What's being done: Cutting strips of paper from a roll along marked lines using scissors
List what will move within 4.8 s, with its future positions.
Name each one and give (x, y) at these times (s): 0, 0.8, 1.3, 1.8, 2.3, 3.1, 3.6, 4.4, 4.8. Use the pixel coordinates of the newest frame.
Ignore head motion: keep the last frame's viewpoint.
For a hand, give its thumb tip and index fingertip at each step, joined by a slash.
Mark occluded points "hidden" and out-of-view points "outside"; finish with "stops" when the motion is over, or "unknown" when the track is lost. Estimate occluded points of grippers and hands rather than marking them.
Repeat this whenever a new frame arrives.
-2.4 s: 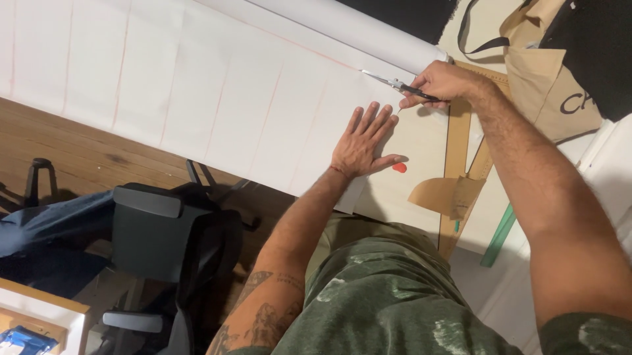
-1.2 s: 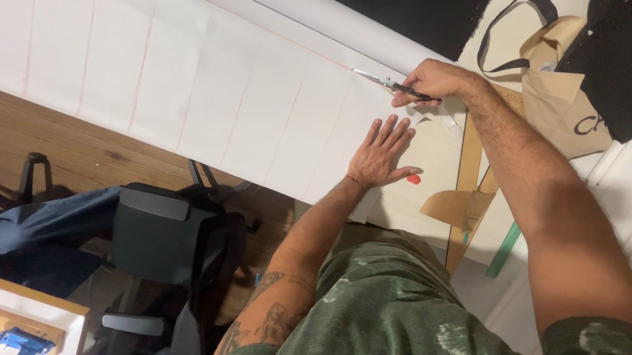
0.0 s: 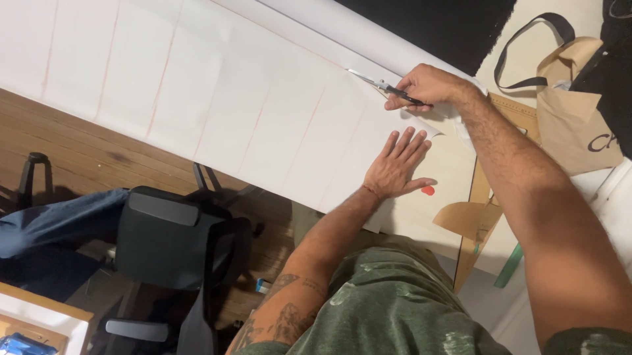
black-handled metal scissors: (385, 87) (364, 75) (353, 70) (342, 66) (333, 61) (315, 53) (301, 44) (270, 25) (250, 16)
right hand: (383, 109)/(392, 111) (361, 99)/(372, 99) (349, 94)/(361, 96) (339, 90)/(350, 90) (329, 84)/(342, 85) (310, 76)/(329, 77) (300, 68)/(318, 67) (266, 50)/(290, 47) (250, 43)/(277, 38)

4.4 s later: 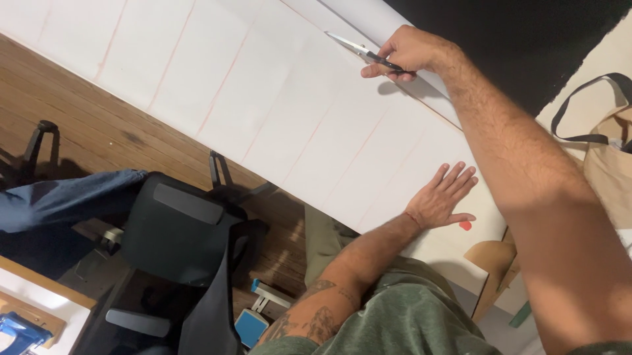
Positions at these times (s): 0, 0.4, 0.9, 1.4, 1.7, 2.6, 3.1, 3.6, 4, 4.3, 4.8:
black-handled metal scissors: (367, 54) (350, 43) (332, 29) (313, 10) outside outside outside (401, 175) (396, 171) (410, 139) (379, 109)
long white paper sheet with red lines: (237, 84) (237, 84) (237, 84) (237, 84) (237, 84) (237, 84) (237, 84) (229, 69) (252, 67) (274, 87) (274, 87)
thin paper sliver: hidden hidden hidden hidden hidden hidden hidden hidden (334, 52) (341, 91) (343, 85)
left hand: (474, 220)/(476, 178) (473, 220)/(476, 177) (473, 219)/(476, 176) (474, 217)/(476, 176) (474, 217)/(475, 175) (474, 214)/(477, 174) (441, 178)/(448, 162) (345, 53)/(347, 44) (346, 59)/(345, 55) (355, 96)/(352, 93) (356, 87)/(354, 85)
right hand: (358, 77)/(380, 77) (344, 68)/(372, 68) (325, 55)/(347, 54) (307, 37)/(331, 35) (295, 26)/(319, 26) outside (329, 21)/(344, 13) (379, 188)/(403, 163) (382, 184)/(401, 160) (399, 156)/(394, 149) (396, 112)/(364, 127)

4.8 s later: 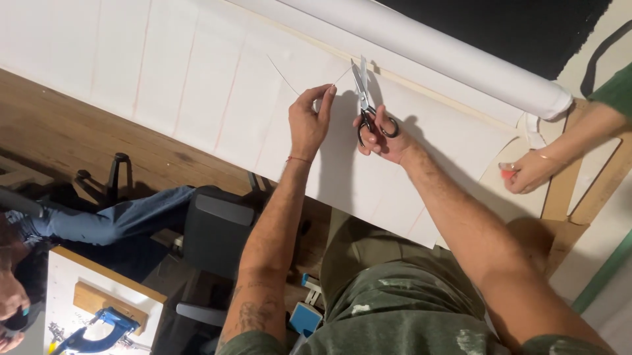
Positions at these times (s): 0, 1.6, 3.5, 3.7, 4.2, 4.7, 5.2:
black-handled metal scissors: (365, 104) (456, 162) hidden hidden (34, 101) outside outside
thin paper sliver: (334, 85) hidden (70, 48) stops
left hand: (333, 88)/(333, 86) (219, 122)/(225, 120) outside outside (46, 50)/(48, 33) outside outside
right hand: (383, 104)/(354, 124) (426, 167)/(442, 161) unknown

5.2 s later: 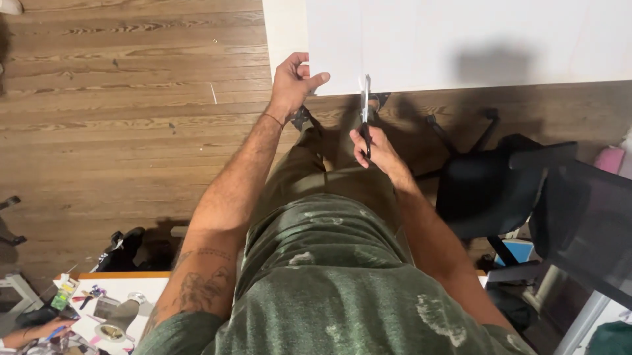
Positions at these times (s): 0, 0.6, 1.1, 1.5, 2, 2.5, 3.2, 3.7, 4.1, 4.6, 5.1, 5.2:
black-handled metal scissors: (366, 116) (364, 115) (365, 114) (364, 113) (366, 98) (366, 80) (366, 37) outside outside (384, 18) (422, 133) (420, 129)
white paper strip: hidden hidden hidden hidden hidden hidden hidden hidden outside outside (307, 15) (307, 15)
left hand: (326, 75)/(312, 61) (326, 76)/(312, 62) (331, 75)/(312, 54) (350, 119)/(360, 88) (337, 129)/(359, 89) (337, 128)/(358, 89) (336, 125)/(359, 89) (337, 127)/(360, 89) (340, 126)/(360, 90) (337, 125)/(346, 84) (388, 133)/(400, 91) (394, 131)/(406, 87)
right hand: (350, 131)/(361, 144) (347, 130)/(362, 144) (348, 130)/(359, 144) (350, 126)/(354, 141) (349, 109)/(355, 128) (348, 86)/(354, 107) (346, 39)/(354, 69) (346, 4)/(358, 33) outside (365, 32)/(378, 73) (413, 137)/(413, 165) (411, 133)/(409, 160)

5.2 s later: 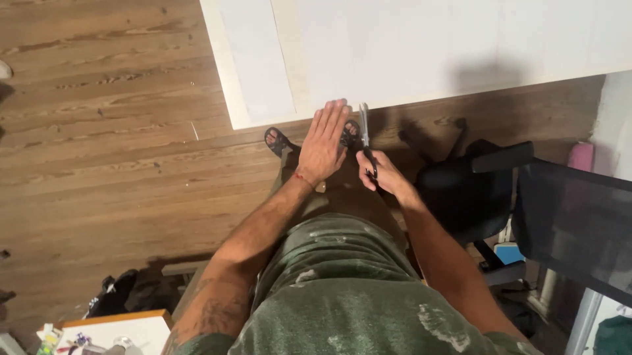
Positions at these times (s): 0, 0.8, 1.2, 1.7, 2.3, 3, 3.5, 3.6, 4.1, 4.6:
black-handled metal scissors: (366, 144) (364, 131) (361, 130) (361, 126) (361, 107) (360, 79) (357, 48) (357, 42) (353, 22) outside
left hand: (346, 148)/(347, 107) (342, 148)/(344, 104) (345, 144)/(345, 103) (353, 129)/(354, 99) (352, 140)/(353, 103) (352, 149)/(353, 104) (352, 146)/(355, 102) (352, 145)/(355, 101) (357, 134)/(362, 93) (358, 134)/(365, 95)
right hand: (357, 148)/(361, 174) (352, 144)/(356, 157) (350, 143)/(354, 158) (348, 137)/(353, 153) (344, 116)/(353, 135) (344, 87)/(352, 106) (339, 56)/(350, 81) (338, 52)/(351, 76) (334, 31)/(350, 56) (332, 6)/(347, 30)

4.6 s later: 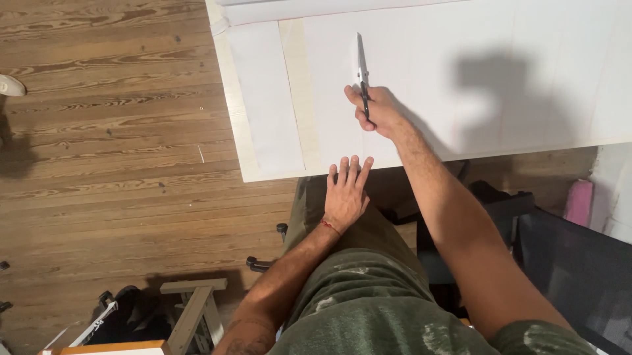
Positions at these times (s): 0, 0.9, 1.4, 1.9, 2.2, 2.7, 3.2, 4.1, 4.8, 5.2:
black-handled metal scissors: (362, 78) (372, 111) (418, 197) (406, 185) (406, 184) (403, 185) (408, 174) (412, 142) (411, 110) (413, 94)
white paper strip: hidden (326, 92) (310, 97) stops
left hand: (363, 192)/(372, 160) (360, 194)/(368, 160) (362, 188)/(367, 159) (359, 182)/(366, 157) (358, 181)/(365, 157) (396, 180)/(401, 157) (398, 181)/(401, 158) (392, 197)/(398, 161) (393, 198)/(401, 158) (396, 194)/(405, 158)
right hand: (344, 85)/(357, 105) (355, 121)/(370, 149) (405, 208)/(409, 224) (394, 198)/(397, 210) (391, 196)/(397, 209) (390, 195)/(397, 210) (392, 183)/(399, 201) (395, 146)/(405, 173) (394, 116)/(398, 137) (396, 99)/(403, 120)

